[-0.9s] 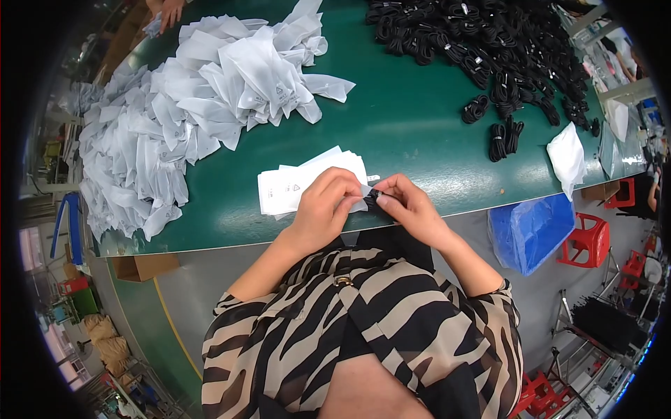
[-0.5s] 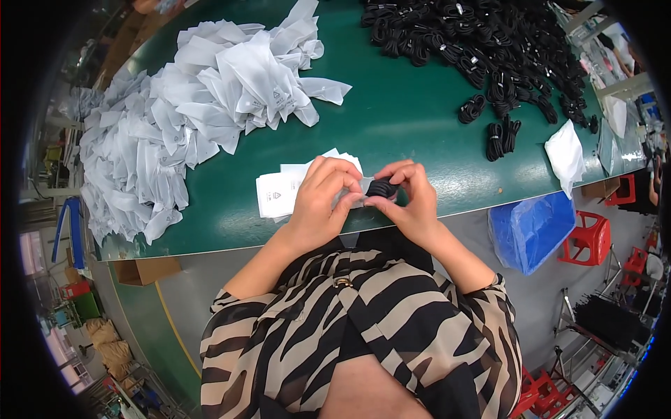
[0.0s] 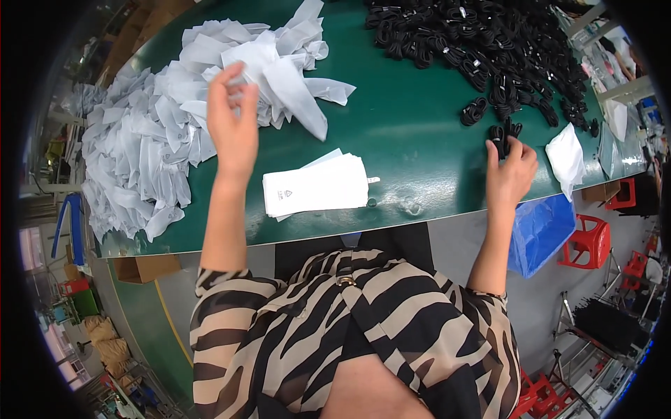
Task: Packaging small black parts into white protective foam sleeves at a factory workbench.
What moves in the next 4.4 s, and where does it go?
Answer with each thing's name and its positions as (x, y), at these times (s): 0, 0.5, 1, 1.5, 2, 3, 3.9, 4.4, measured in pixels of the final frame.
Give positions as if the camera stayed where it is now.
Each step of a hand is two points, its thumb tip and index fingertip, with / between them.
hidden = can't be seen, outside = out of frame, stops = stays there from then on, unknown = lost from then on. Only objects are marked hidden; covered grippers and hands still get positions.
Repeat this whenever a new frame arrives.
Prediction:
white foam sleeve: (297, 97) (297, 119) (297, 119) (297, 119) (297, 119) (297, 119) hidden hidden
coiled black cable: (498, 140) (424, 168) (384, 203) (374, 172) hidden hidden hidden hidden
white foam sleeve: (317, 185) (302, 187) (306, 176) (353, 184) (284, 86) (271, 69) hidden hidden
coiled black cable: (474, 110) (474, 110) (474, 110) (474, 110) (443, 139) (384, 194) (367, 153) (352, 116)
white foam sleeve: hidden hidden hidden hidden (315, 187) (303, 177) (349, 163) (344, 119)
left hand: (259, 89)/(255, 75) (351, 186)/(348, 181) (352, 191)/(350, 189) (359, 182)/(358, 178) (257, 77)/(263, 74) (349, 186)/(347, 183) (354, 160)/(350, 162) (330, 99)/(338, 104)
right hand: (493, 144)/(508, 139) (436, 176)/(434, 168) (391, 205)/(388, 200) (375, 184)/(384, 165) (452, 104)/(462, 89) (397, 205)/(394, 184) (359, 184)/(363, 166) (374, 128)/(376, 126)

